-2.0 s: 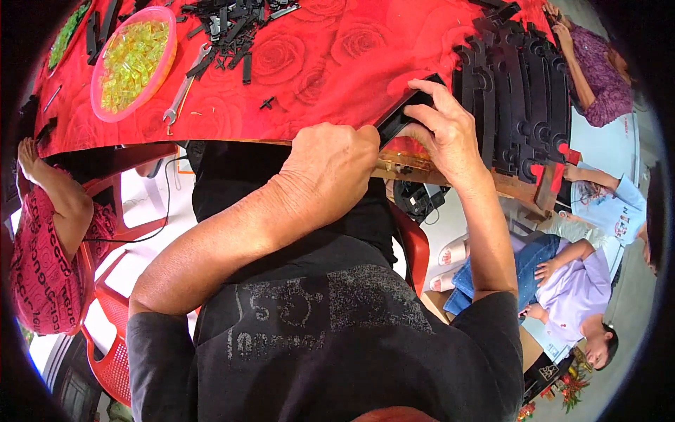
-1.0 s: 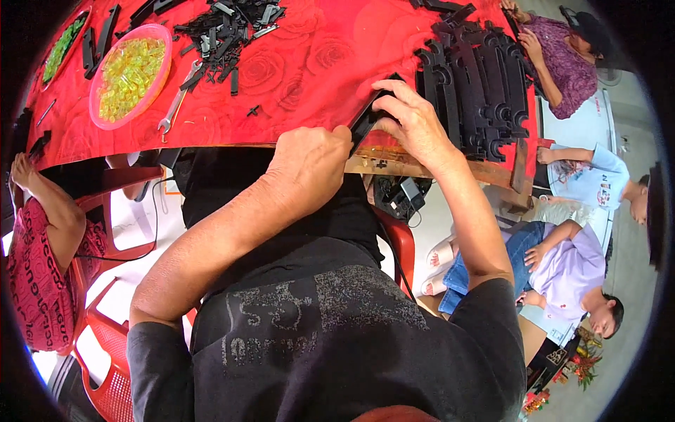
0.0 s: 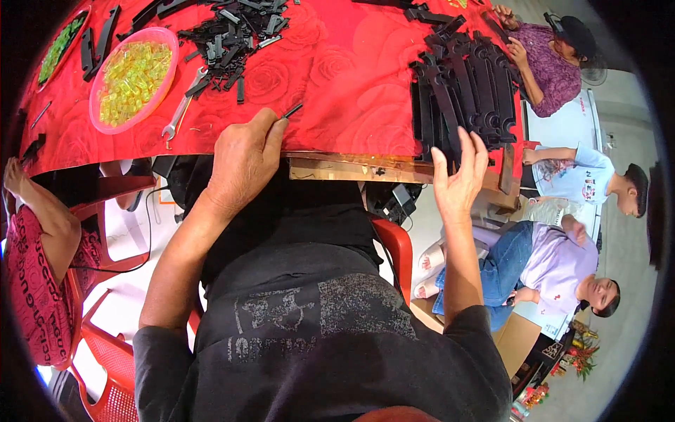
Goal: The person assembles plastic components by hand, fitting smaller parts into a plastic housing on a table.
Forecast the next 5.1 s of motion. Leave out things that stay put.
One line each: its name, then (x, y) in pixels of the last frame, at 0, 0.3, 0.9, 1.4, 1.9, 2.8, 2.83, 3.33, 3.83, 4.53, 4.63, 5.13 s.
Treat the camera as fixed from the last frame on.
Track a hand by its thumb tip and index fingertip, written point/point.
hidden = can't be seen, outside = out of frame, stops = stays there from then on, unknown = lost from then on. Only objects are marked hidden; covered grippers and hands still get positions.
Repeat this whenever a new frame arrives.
thin black rod tool: (290, 112) (290, 113) (263, 99) (254, 83) (262, 88) (252, 77) (255, 81) (237, 87) (234, 90) (231, 95) stops
left hand: (284, 123)/(272, 130) (284, 123)/(273, 129) (264, 109)/(251, 113) (248, 95)/(240, 98) (252, 106)/(250, 96) (246, 90)/(239, 85) (248, 93)/(242, 88) (235, 100)/(226, 88) (291, 68)/(288, 52) (322, 40)/(308, 37) (295, 19)/(283, 15) outside
right hand: (439, 149)/(463, 129) (440, 143)/(453, 126) (446, 126)/(457, 115) (407, 130)/(409, 117) (393, 129)/(396, 117) (342, 90)/(338, 80) (342, 90)/(338, 80) (356, 50)/(352, 42) (337, 60)/(324, 49) (321, 68)/(323, 51) (335, 58)/(340, 45) (350, 52)/(378, 37)

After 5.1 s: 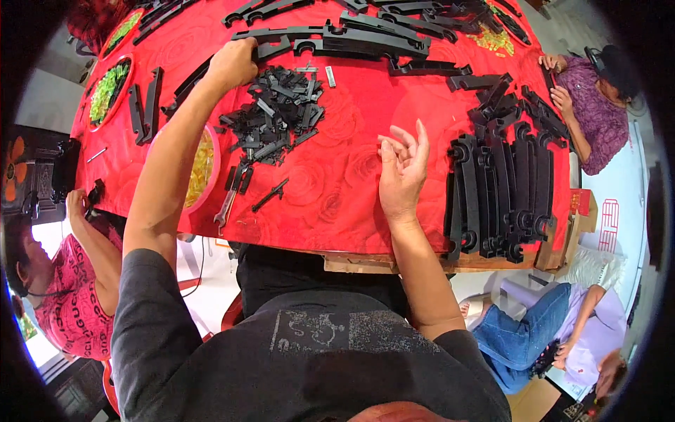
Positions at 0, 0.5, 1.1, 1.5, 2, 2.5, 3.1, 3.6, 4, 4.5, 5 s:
bunch of black plastic housings: (371, 40) (389, 40) (393, 51) (382, 90) (362, 121) (362, 121) (362, 121) (347, 126) (370, 116) (372, 112) (373, 109)
black plastic housing: (269, 36) (269, 36) (269, 36) (269, 36) (269, 36) (298, 48) (283, 24) (287, 171) (331, 157) (318, 143) (298, 146)
black plastic housing: (427, 69) (427, 69) (427, 69) (427, 69) (431, 107) (395, 99) (395, 100) (394, 102) (399, 97) (402, 92) (400, 91)
left hand: (249, 61)/(252, 48) (375, 59)/(386, 27) (369, 67)/(395, 37) (355, 95)/(397, 77) (361, 92)/(378, 55) (308, 38)/(287, 33) (283, 10)/(282, 6) (291, 175)/(287, 159) (334, 161)/(328, 142) (320, 137)/(317, 121) (304, 143)/(303, 127)
right hand: (385, 143)/(415, 121) (414, 141)/(440, 129) (427, 140)/(442, 131) (436, 142)/(448, 131) (418, 140)/(427, 139) (418, 140)/(426, 135) (421, 134)/(428, 130) (379, 143)/(413, 122) (381, 142)/(392, 125) (396, 140)/(403, 127) (378, 143)/(389, 131)

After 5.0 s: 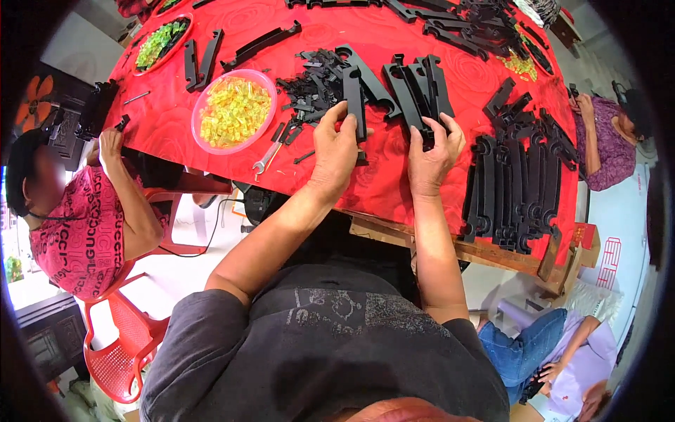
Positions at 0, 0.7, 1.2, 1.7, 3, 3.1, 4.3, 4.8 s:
black plastic housing: (355, 109) (362, 136) (368, 141) (374, 163) (365, 169) (364, 168) (367, 171) (374, 168)
left hand: (354, 114)/(353, 103) (359, 146)/(357, 126) (362, 166)/(354, 136) (356, 160)/(377, 161) (250, 101)/(247, 96) (248, 98)/(244, 94) (363, 158)/(369, 147) (374, 173)/(378, 153)
right hand: (415, 130)/(426, 120) (433, 128)/(434, 120) (391, 152)/(389, 133) (400, 151)/(398, 130) (377, 155)/(385, 131) (377, 156)/(384, 131) (375, 155)/(380, 131) (384, 152)/(386, 129)

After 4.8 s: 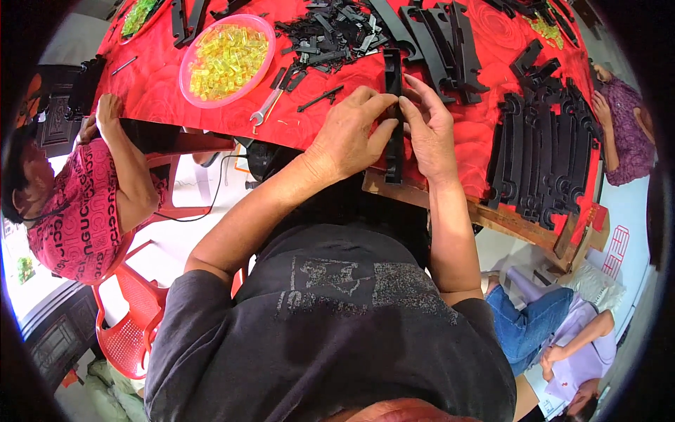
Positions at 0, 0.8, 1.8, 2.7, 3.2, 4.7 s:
black plastic housing: (393, 116) (389, 109) (393, 114) (409, 114) (408, 114) (423, 114)
left hand: (390, 124)/(395, 101) (380, 109)/(383, 94) (381, 95)/(380, 87) (401, 101)/(402, 94) (403, 114)/(400, 104) (412, 150)/(418, 111)
right hand: (401, 100)/(403, 75) (377, 142)/(393, 108) (399, 136)/(402, 106) (417, 135)/(419, 107) (418, 137)/(425, 107) (419, 134)/(430, 112)

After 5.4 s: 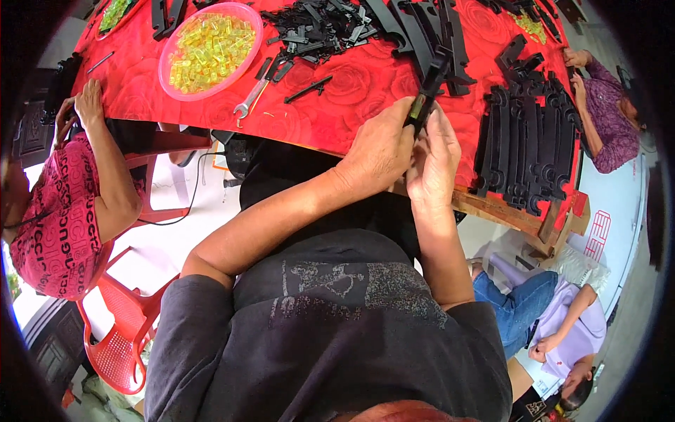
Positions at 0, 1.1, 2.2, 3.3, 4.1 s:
left hand: (411, 128)/(408, 104) (413, 119)/(400, 125) (415, 117)/(404, 105) (401, 156)/(411, 118) (400, 151)/(416, 111)

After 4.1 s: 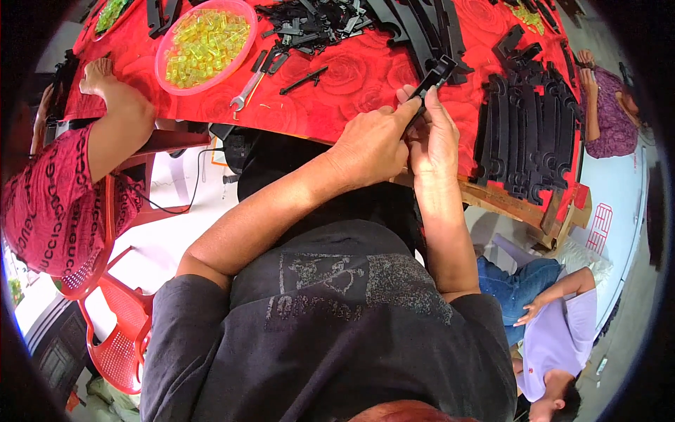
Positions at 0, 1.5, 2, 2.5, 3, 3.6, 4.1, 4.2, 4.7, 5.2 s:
black plastic housing: (417, 102) (413, 98) (413, 97) (400, 96) (398, 99) (397, 104) (397, 105) (396, 105) (393, 108) (385, 121)
small black plastic strip: hidden hidden hidden hidden hidden hidden hidden (311, 38) (377, 89) (368, 83)
left hand: (397, 139)/(411, 99) (394, 142)/(403, 103) (395, 143)/(406, 100) (389, 133)/(393, 99) (392, 132)/(391, 114) (306, 39)/(300, 29) (306, 42)/(303, 38) (312, 43)/(306, 39) (368, 85)/(366, 80) (360, 85)/(363, 79)
right hand: (432, 90)/(418, 90) (428, 90)/(413, 90) (427, 89)/(412, 89) (411, 95)/(402, 92) (409, 97)/(402, 94) (411, 100)/(402, 94) (414, 101)/(401, 94) (413, 101)/(401, 94) (407, 100)/(396, 93) (394, 132)/(382, 107)

